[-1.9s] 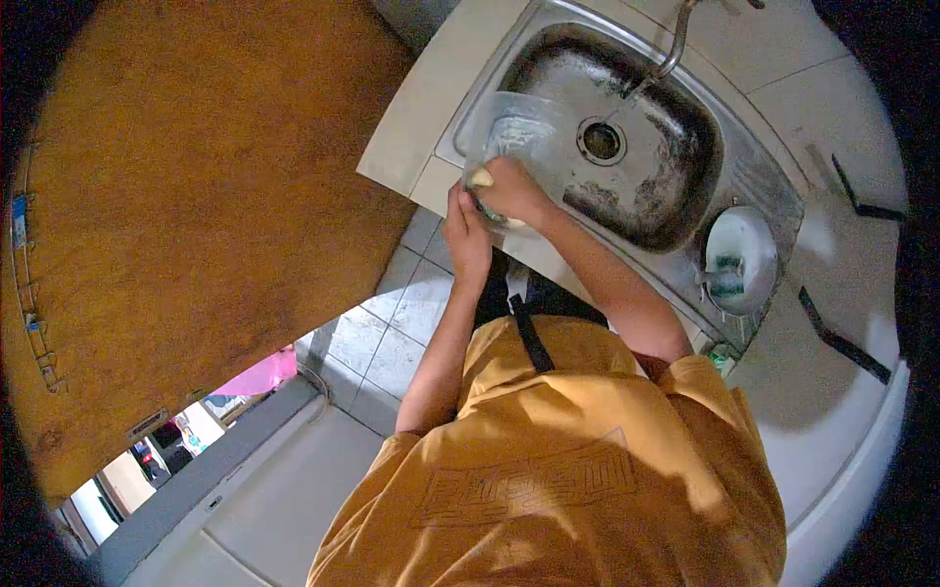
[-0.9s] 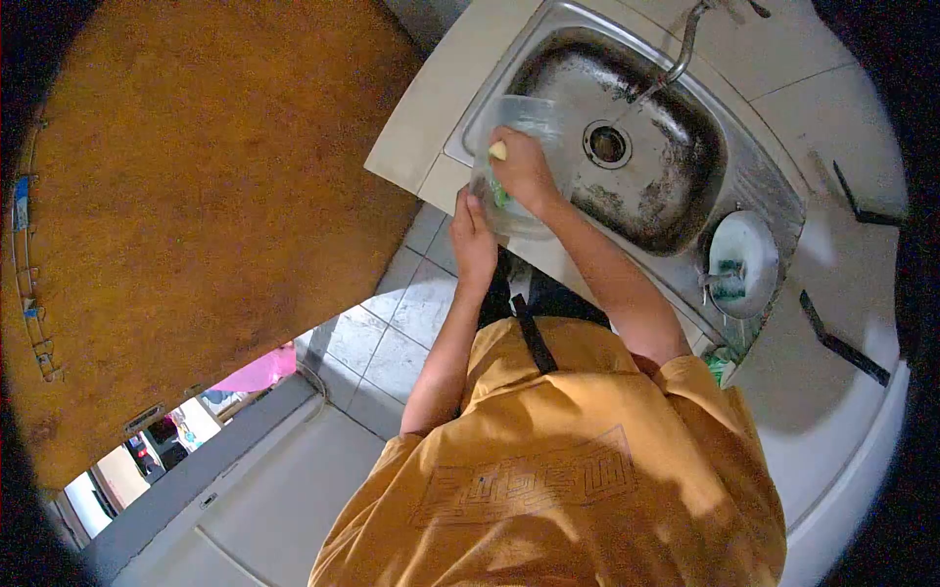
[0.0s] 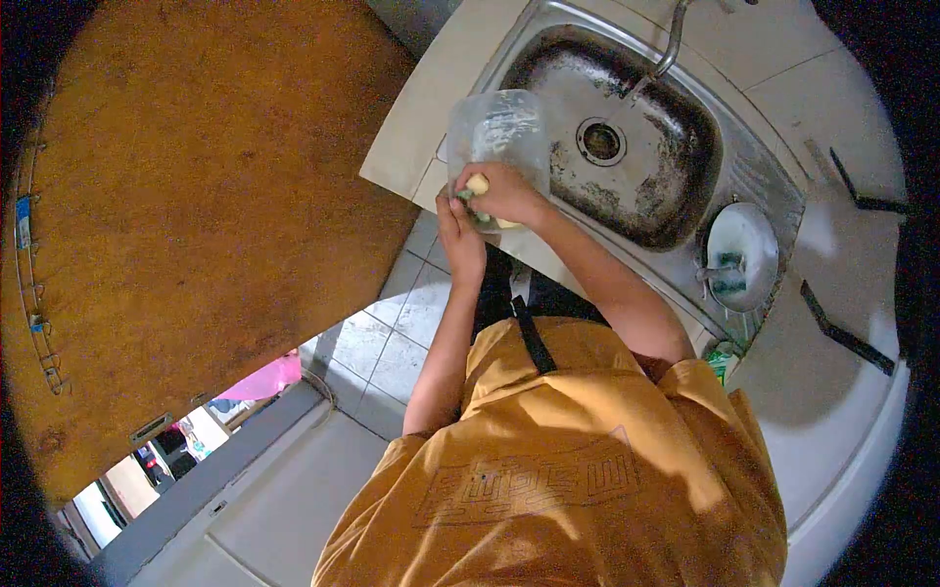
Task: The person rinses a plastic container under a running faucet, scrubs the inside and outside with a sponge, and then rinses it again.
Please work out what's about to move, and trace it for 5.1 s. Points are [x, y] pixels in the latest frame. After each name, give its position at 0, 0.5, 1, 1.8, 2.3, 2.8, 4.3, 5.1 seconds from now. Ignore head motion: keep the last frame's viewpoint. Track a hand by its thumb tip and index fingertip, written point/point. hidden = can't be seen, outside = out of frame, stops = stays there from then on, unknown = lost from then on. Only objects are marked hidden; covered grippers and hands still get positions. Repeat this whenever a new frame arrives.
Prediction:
clear plastic container: [498, 157] [529, 160] [538, 127] [546, 151] [532, 153] [557, 142] [554, 150] [510, 161]
yellow sponge: [483, 189] [505, 136] [505, 150] [499, 138] [493, 153] [511, 131] [520, 131] hidden
green scouring pad: [473, 207] [500, 169] [498, 177] [506, 176] [500, 189] [511, 172] [508, 160] hidden
left hand: [462, 197]/[457, 187] [484, 182]/[482, 170] [497, 137]/[481, 120] [514, 182]/[507, 159] [504, 187]/[491, 162] [527, 172]/[519, 146] [516, 169]/[508, 150] [472, 179]/[465, 166]
right hand: [469, 199]/[465, 186] [509, 139]/[508, 129] [507, 147]/[507, 142] [510, 144]/[506, 132] [502, 160]/[496, 150] [518, 135]/[511, 126] [522, 124]/[523, 111] [490, 162]/[486, 138]

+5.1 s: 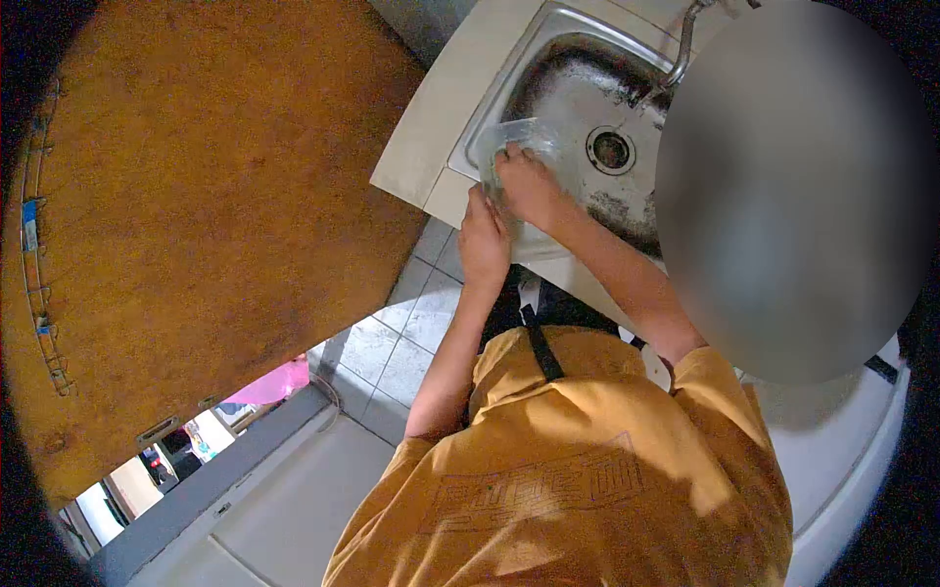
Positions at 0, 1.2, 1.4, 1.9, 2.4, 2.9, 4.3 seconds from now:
clear plastic container: [529, 185] [680, 212] [663, 220] [691, 226] [617, 184] [578, 171] [617, 197]
yellow sponge: hidden [796, 251] [785, 257] [776, 263] stops
green scouring pad: hidden [590, 205] [590, 205] [590, 205] [548, 197] [525, 188] [546, 197]
left hand: [492, 202]/[485, 188] [651, 220]/[640, 207] [632, 226]/[614, 210] [670, 238]/[648, 222] [586, 193]/[575, 186] [553, 188]/[546, 191] [578, 200]/[576, 191]
right hand: [508, 184]/[504, 160] [800, 259]/[806, 230] [838, 291]/[847, 272] [718, 235]/[722, 208] [582, 204]/[580, 191] [552, 181]/[544, 170] [594, 209]/[590, 204]

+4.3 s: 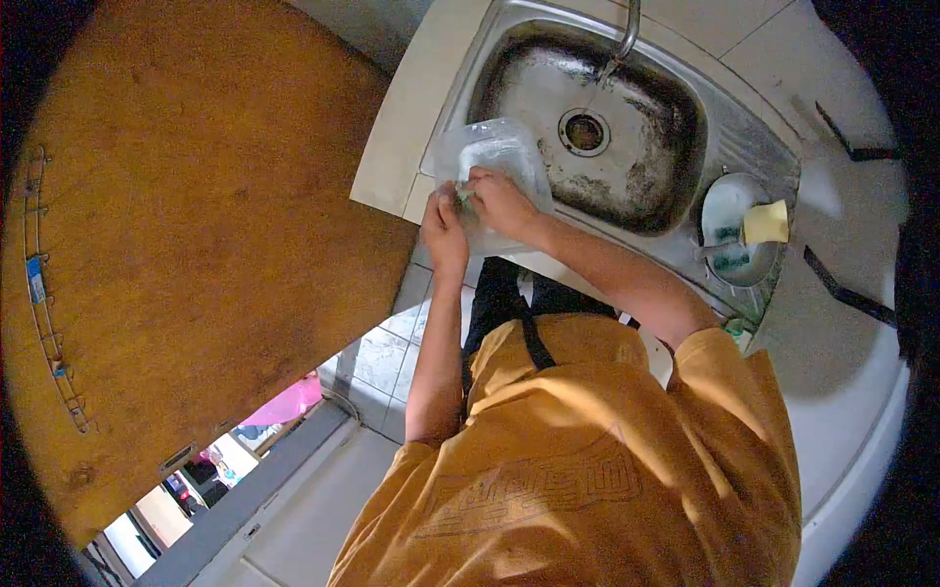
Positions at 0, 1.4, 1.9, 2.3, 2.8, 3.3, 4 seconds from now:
clear plastic container: [493, 185] [441, 221] [498, 221] [494, 217] [440, 209] [387, 234] [411, 217]
green scouring pad: [466, 194] hidden [473, 223] [476, 243] hidden hidden hidden
left hand: [446, 197]/[451, 188] [398, 228]/[400, 216] [458, 236]/[464, 215] [459, 228]/[462, 209] [408, 219]/[408, 206] [378, 266]/[354, 237] [355, 190]/[372, 181]
right hand: [476, 201]/[473, 197] [435, 264]/[434, 258] [483, 237]/[479, 229] [480, 251]/[479, 243] [444, 248]/[443, 239] [406, 267]/[406, 261] [412, 241]/[410, 232]

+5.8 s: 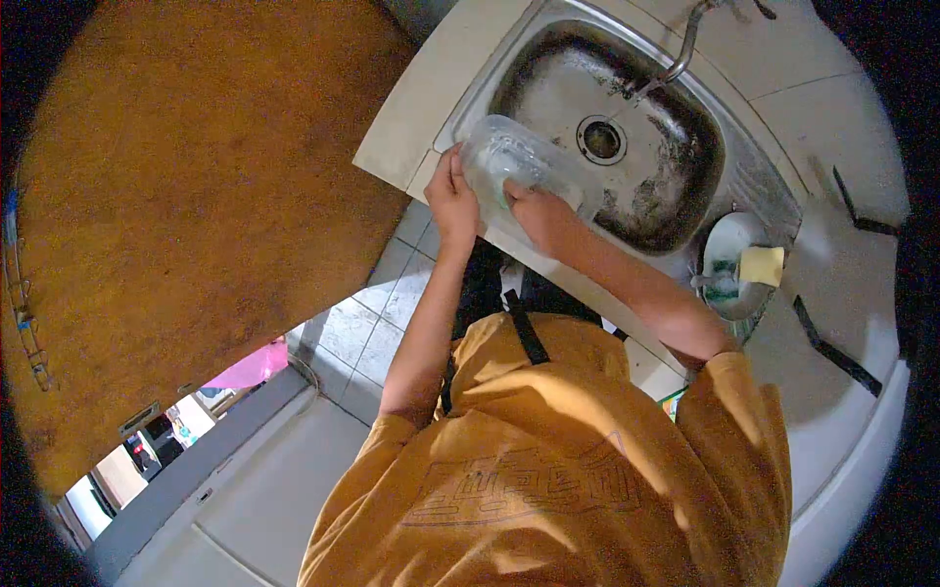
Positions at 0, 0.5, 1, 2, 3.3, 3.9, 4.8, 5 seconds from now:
clear plastic container: [529, 185] [485, 206] [505, 249] [622, 309] [688, 325] [673, 299] [665, 277] [664, 270]
green scouring pad: [511, 194] [485, 210] [483, 262] [592, 248] [630, 270] [636, 257] [645, 233] [619, 231]
left hand: [460, 156]/[463, 146] [427, 171]/[432, 163] [439, 212]/[444, 198] [568, 276]/[571, 258] [643, 292]/[642, 275] [622, 262]/[625, 241] [614, 242]/[617, 214] [614, 239]/[616, 213]
right hand: [526, 216]/[520, 202] [501, 222]/[501, 216] [486, 273]/[486, 265] [606, 272]/[605, 260] [641, 295]/[636, 282] [604, 276]/[593, 263] [658, 253]/[650, 216] [622, 264]/[613, 230]

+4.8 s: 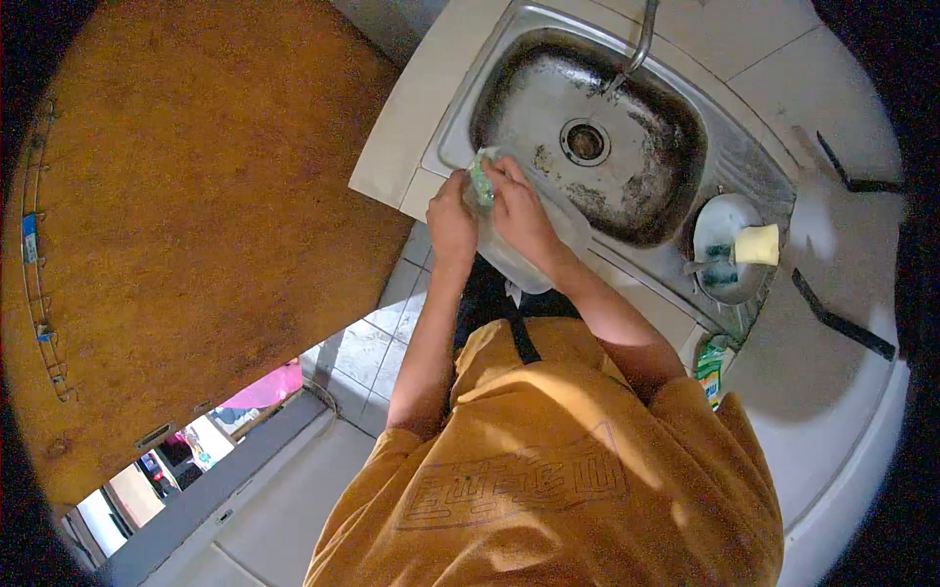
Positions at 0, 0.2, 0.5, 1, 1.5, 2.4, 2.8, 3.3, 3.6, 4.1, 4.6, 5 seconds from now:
clear plastic container: [527, 219] [530, 214] [530, 213] [525, 226] [526, 234] [509, 235] [511, 244] [487, 238] [481, 241] [474, 253] [559, 240] [572, 209]
green scouring pad: [483, 181] [480, 189] [483, 182] [472, 202] [475, 207] [463, 200] [466, 208] [441, 203] [445, 208] [437, 218] [514, 232] [528, 208]
left hand: [464, 195]/[465, 173] [469, 194]/[468, 172] [469, 192]/[467, 175] [461, 212]/[455, 192] [460, 226]/[454, 205] [439, 226]/[435, 200] [440, 234]/[438, 210] [435, 225]/[421, 210] [430, 230]/[412, 217] [415, 240]/[408, 223] [492, 195]/[508, 187] [543, 216]/[517, 188]
right hand: [502, 196]/[485, 165] [490, 216]/[474, 189] [496, 197]/[487, 170] [485, 207]/[471, 187] [489, 215]/[476, 195] [478, 202]/[467, 180] [478, 208]/[469, 187] [455, 202]/[448, 186] [455, 205]/[447, 190] [454, 222]/[444, 201] [533, 243]/[517, 229] [539, 210]/[525, 199]

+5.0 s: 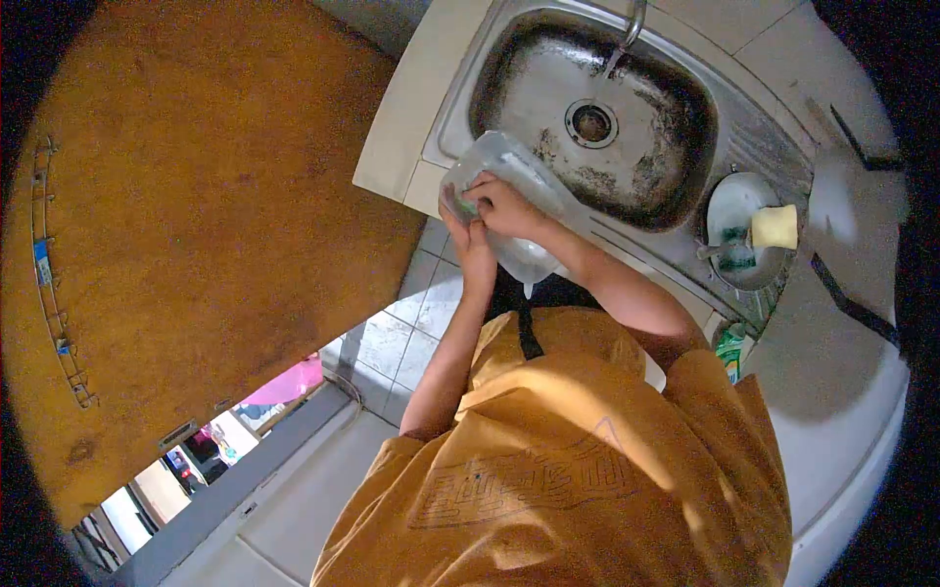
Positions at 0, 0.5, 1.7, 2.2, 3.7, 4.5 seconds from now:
clear plastic container: [513, 204] [523, 210] [487, 208] [452, 228] [503, 256] [482, 271]
green scouring pad: [467, 207] [478, 206] [500, 239] [473, 238] [419, 238] [429, 277]
left hand: [476, 217]/[445, 187] [486, 218]/[459, 193] [443, 209]/[432, 192] [423, 244]/[382, 212] [440, 273]/[422, 240] [439, 298]/[403, 260]
right hand: [480, 208]/[463, 197] [492, 214]/[481, 207] [496, 257]/[492, 248] [489, 248]/[475, 239] [442, 256]/[425, 228] [437, 283]/[427, 257]

